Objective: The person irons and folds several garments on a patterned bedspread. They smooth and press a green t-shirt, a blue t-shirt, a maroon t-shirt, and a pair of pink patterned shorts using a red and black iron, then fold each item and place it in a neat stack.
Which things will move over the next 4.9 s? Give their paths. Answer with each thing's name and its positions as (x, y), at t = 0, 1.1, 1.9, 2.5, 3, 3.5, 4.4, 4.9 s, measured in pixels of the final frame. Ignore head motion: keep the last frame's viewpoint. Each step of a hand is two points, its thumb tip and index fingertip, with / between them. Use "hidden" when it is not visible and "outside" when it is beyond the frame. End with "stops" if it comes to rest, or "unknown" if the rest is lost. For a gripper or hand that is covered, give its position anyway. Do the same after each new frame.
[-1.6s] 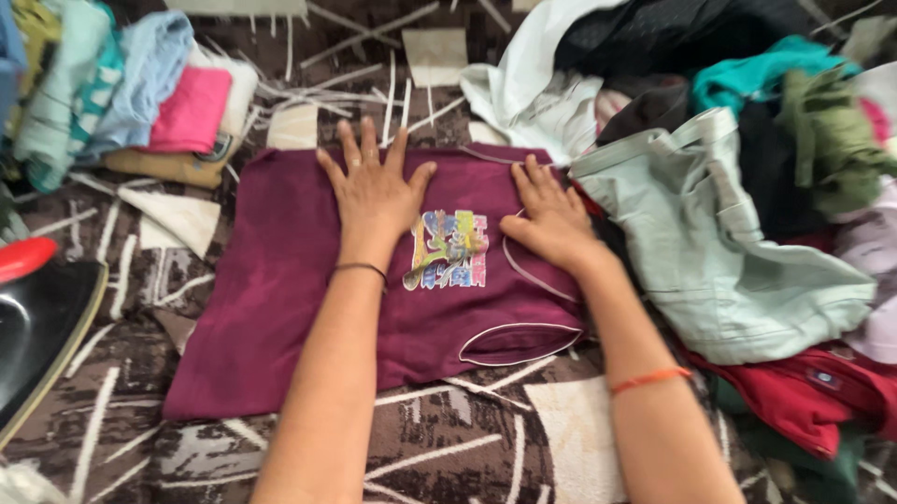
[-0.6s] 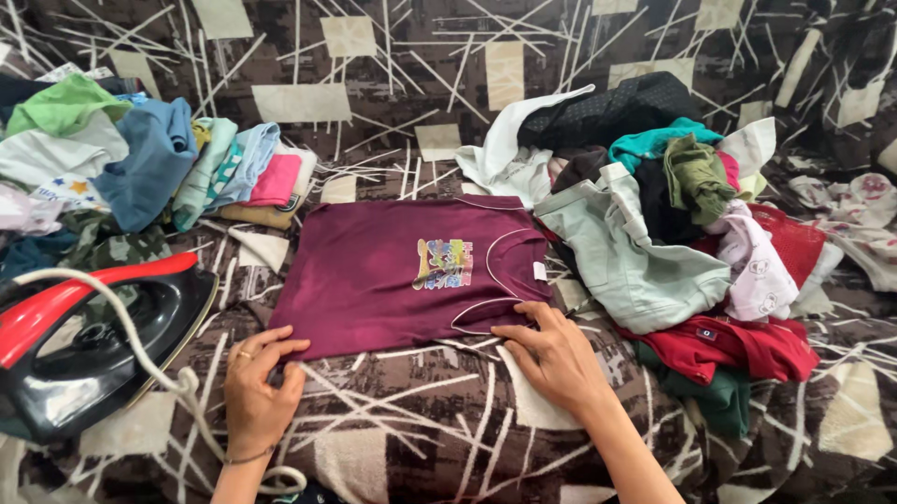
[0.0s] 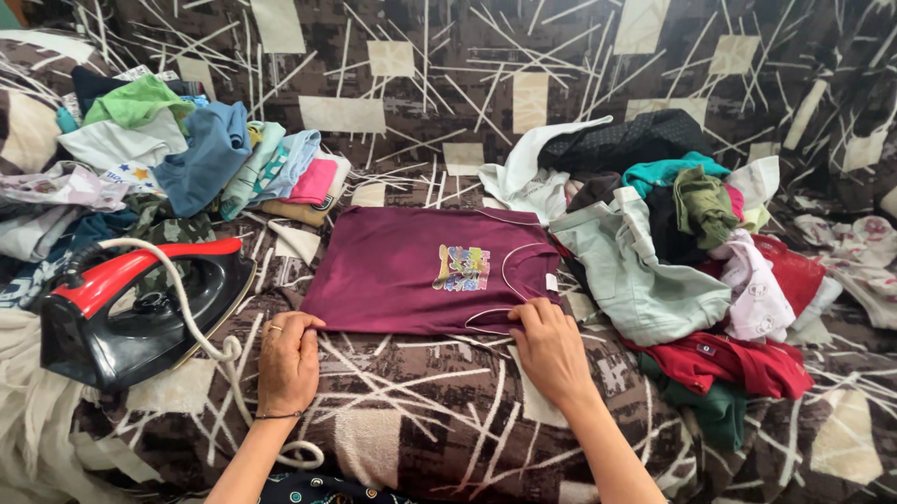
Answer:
maroon sleeveless t-shirt: (435, 272) (434, 268) (427, 281) (431, 279) (426, 282) (450, 288) (465, 244) (431, 313)
red and black iron: (144, 308) (144, 308) (144, 308) (144, 308) (144, 308) (306, 341) (420, 304) (470, 262)
left hand: (310, 330)/(318, 321) (304, 331)/(308, 321) (294, 335)/(304, 336) (291, 332)/(302, 334) (154, 279)/(115, 243) (295, 317)/(302, 278) (424, 280)/(428, 250) (478, 232)/(477, 219)
right hand: (514, 330)/(516, 318) (509, 334)/(505, 325) (526, 358)/(537, 352) (478, 349)/(484, 337) (518, 322)/(510, 327) (562, 300)/(544, 327) (566, 290)/(546, 321) (517, 300)/(535, 297)

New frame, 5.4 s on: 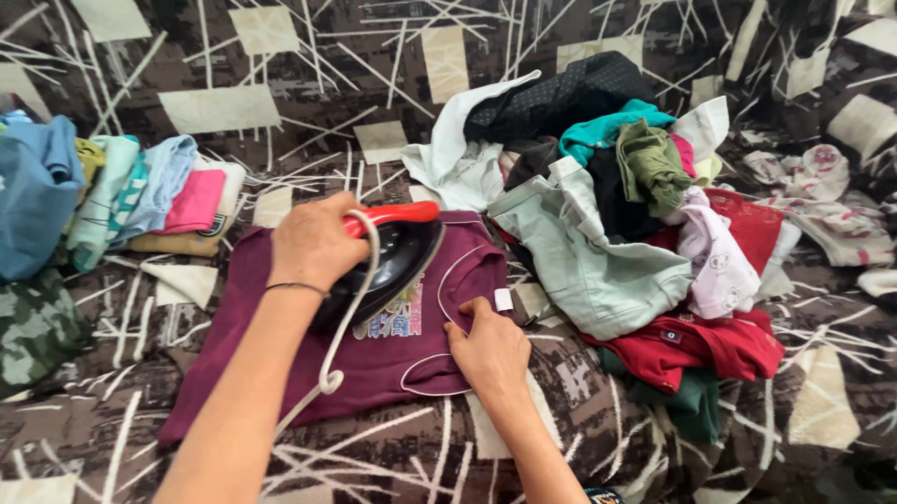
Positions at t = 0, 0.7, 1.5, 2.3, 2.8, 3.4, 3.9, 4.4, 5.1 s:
maroon sleeveless t-shirt: (350, 343) (347, 320) (345, 282) (348, 275) (355, 284) (353, 316) (358, 317) (347, 314) (350, 280)
red and black iron: (378, 263) (275, 260) (229, 360) (316, 358) (312, 370) (169, 390) (11, 392) outside outside
left hand: (362, 237)/(354, 217) (257, 239)/(233, 219) (200, 337)/(208, 286) (294, 336)/(308, 289) (287, 352)/(297, 302) (129, 375)/(133, 318) outside outside (173, 357)/(183, 339)
right hand: (449, 324)/(468, 309) (447, 322)/(467, 308) (450, 334)/(479, 336) (483, 349)/(494, 337) (482, 350)/(492, 336) (481, 353)/(491, 337) (483, 353)/(494, 335) (490, 375)/(485, 331) (526, 309)/(514, 285)

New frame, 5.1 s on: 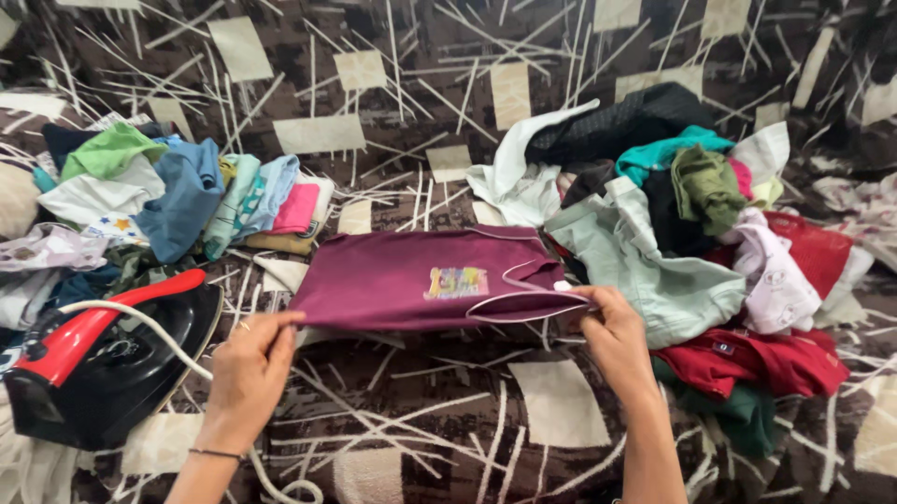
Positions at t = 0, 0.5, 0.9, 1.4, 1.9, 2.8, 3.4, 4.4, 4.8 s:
maroon sleeveless t-shirt: (428, 280) (443, 331) (436, 355) (434, 364) (431, 353) (437, 347) (423, 330) (436, 308) (435, 305)
left hand: (292, 331)/(299, 318) (256, 235)/(260, 224) (321, 267)/(318, 268) (317, 301)/(314, 296) (317, 267)/(313, 264) (322, 269)/(316, 265) (331, 393)/(327, 379) (318, 370)/(315, 349) (318, 300)/(311, 303)
right hand: (583, 316)/(572, 295) (646, 196)/(643, 177) (517, 240)/(528, 230) (517, 259)/(529, 250) (526, 246)/(534, 238) (523, 243)/(523, 225) (560, 416)/(544, 379) (565, 309)/(567, 279) (543, 277)/(547, 256)

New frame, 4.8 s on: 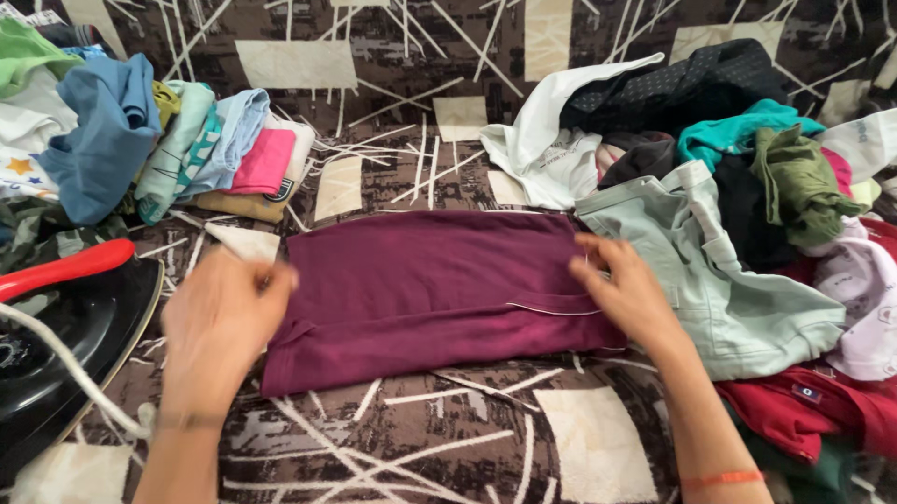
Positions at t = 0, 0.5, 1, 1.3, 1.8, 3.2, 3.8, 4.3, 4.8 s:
maroon sleeveless t-shirt: (442, 297) (438, 303) (438, 305) (436, 308) (432, 312) (453, 310) (502, 308) (500, 314) (428, 293)
left hand: (289, 285)/(280, 286) (310, 245)/(318, 224) (318, 249)/(316, 238) (305, 251)/(307, 241) (279, 272)/(295, 267) (303, 289)/(273, 290) (472, 243)/(448, 271) (460, 251)/(450, 282) (393, 201)/(431, 239)
right hand: (579, 269)/(585, 241) (561, 232)/(551, 210) (543, 234)/(546, 216) (550, 236)/(551, 221) (566, 238)/(553, 215) (562, 250)/(598, 297) (573, 248)/(602, 298) (569, 252)/(573, 273) (518, 213)/(473, 211)

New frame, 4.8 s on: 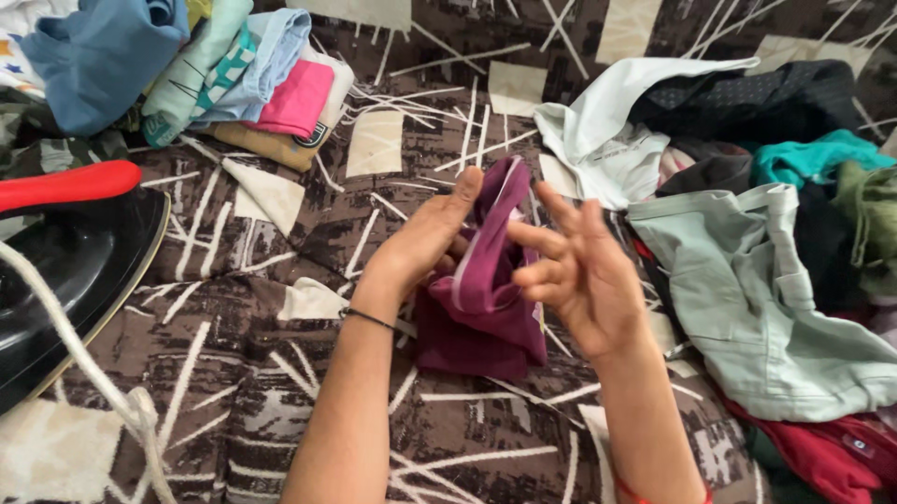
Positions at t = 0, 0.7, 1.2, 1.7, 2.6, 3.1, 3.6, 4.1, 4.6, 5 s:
maroon sleeveless t-shirt: (484, 280) (466, 305) (481, 276) outside (145, 47) hidden hidden hidden hidden hidden
pink patterned shorts: outside outside outside outside outside outside outside (501, 261) (496, 261) (539, 283)
left hand: (473, 171)/(488, 219) (463, 276)/(414, 262) (474, 235)/(470, 208) outside (682, 219)/(612, 171) (686, 233)/(611, 187) (582, 170)/(569, 177) (441, 163)/(406, 162) (448, 185)/(428, 177) (535, 166)/(537, 156)
right hand: (610, 211)/(550, 197) (465, 291)/(479, 225) (588, 201)/(542, 184) (558, 205)/(531, 200) (668, 220)/(584, 187) (715, 199)/(696, 168) outside (609, 245)/(612, 211) (538, 280)/(547, 262) (567, 265)/(585, 193)

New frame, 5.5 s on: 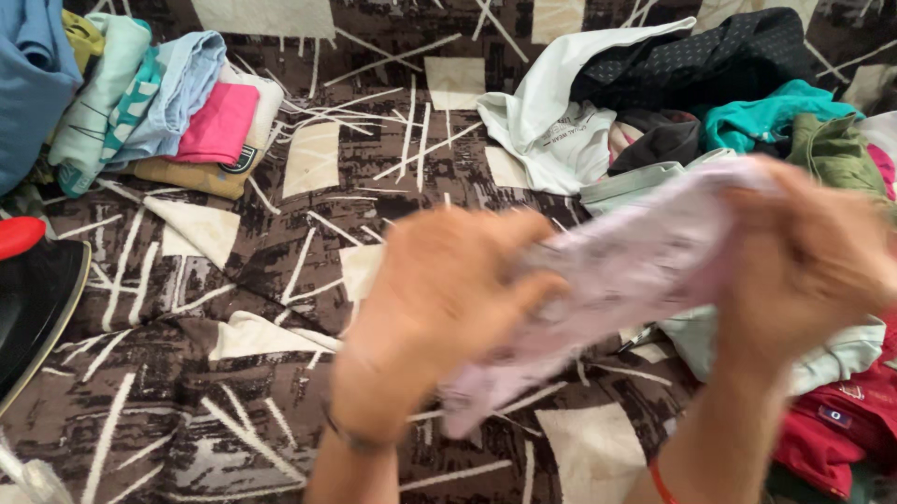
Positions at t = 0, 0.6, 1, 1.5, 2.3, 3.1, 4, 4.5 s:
pink patterned shorts: (610, 280) (668, 317) (389, 195) (395, 201) (415, 268) (454, 278) (467, 258) (437, 253)
left hand: (575, 273)/(552, 265) (539, 317)/(599, 301) (343, 236)/(344, 224) (370, 196)/(325, 201) (343, 211)/(297, 198) (366, 230)/(349, 208) (365, 194)/(379, 172) (368, 239)/(319, 226)
right hand: (706, 177)/(724, 158) (628, 193)/(648, 165) (490, 241)/(501, 193) (487, 271)/(468, 260) (498, 232)/(516, 230) (507, 233)/(527, 208) (530, 209)/(532, 185) (518, 248)/(555, 266)

